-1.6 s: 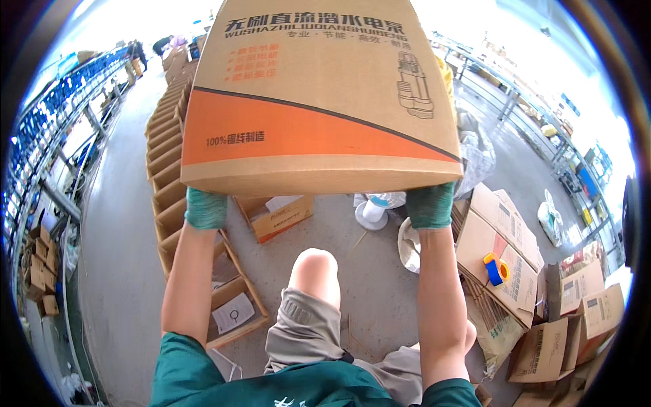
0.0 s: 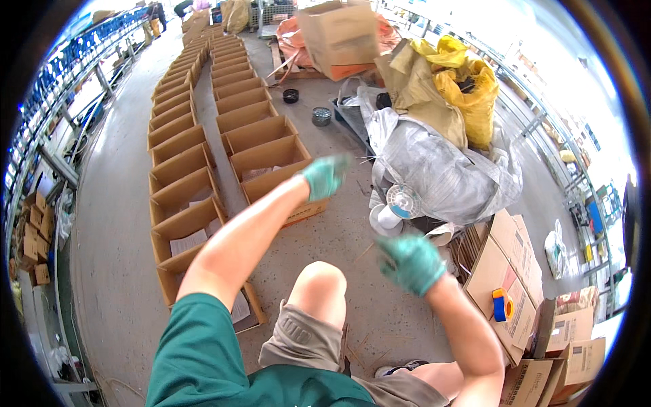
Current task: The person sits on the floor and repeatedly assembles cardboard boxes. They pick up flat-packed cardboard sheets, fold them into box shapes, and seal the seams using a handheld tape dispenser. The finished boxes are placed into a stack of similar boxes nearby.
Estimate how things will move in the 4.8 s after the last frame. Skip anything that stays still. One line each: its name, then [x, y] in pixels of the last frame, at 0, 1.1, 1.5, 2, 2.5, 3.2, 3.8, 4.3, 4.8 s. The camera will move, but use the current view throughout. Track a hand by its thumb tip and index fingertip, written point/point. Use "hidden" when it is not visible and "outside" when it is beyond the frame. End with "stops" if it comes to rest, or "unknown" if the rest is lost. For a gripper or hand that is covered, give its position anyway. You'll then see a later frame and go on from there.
orange and blue tape dispenser: [501, 305] [505, 304] [501, 307] [499, 309] [497, 306] [526, 340] [509, 328] [503, 313] [508, 314]
foldable cardboard carton with orange stripe: [506, 280] [506, 280] [510, 284] [509, 284] [514, 287] [498, 299] [462, 252] [470, 242] [483, 225]
left hand: [338, 175]/[348, 161] [417, 284]/[422, 273] [451, 295]/[449, 288] [465, 298]/[462, 289] [476, 279]/[471, 277] [472, 270]/[470, 269] [415, 144]/[414, 127] unknown
right hand: [389, 254]/[383, 234] [498, 312]/[507, 306] [491, 318]/[498, 314] [490, 322]/[498, 318] [488, 316]/[493, 314] [516, 349]/[521, 348] [497, 333]/[501, 334] [494, 307]/[499, 310] [564, 219]/[585, 181]

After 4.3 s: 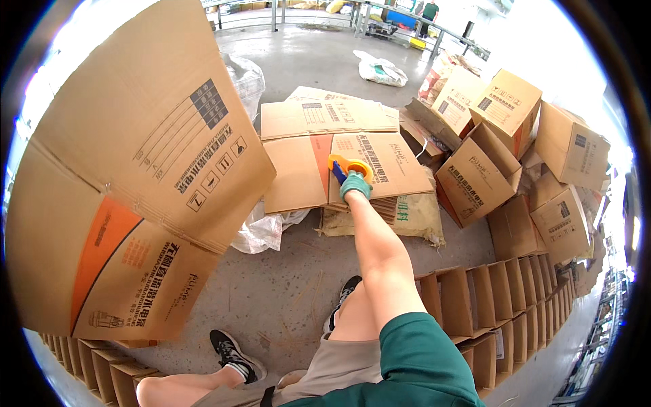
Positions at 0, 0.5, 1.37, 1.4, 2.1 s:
orange and blue tape dispenser: [349, 170] [322, 182] [322, 182] [322, 182] hidden
foldable cardboard carton with orange stripe: [144, 225] [95, 229] [80, 286] [81, 285] [193, 310]
right hand: [336, 176]/[347, 170] [151, 77]/[103, 39] [116, 143]/[98, 121] [99, 142]/[83, 117] [306, 302]/[282, 306]

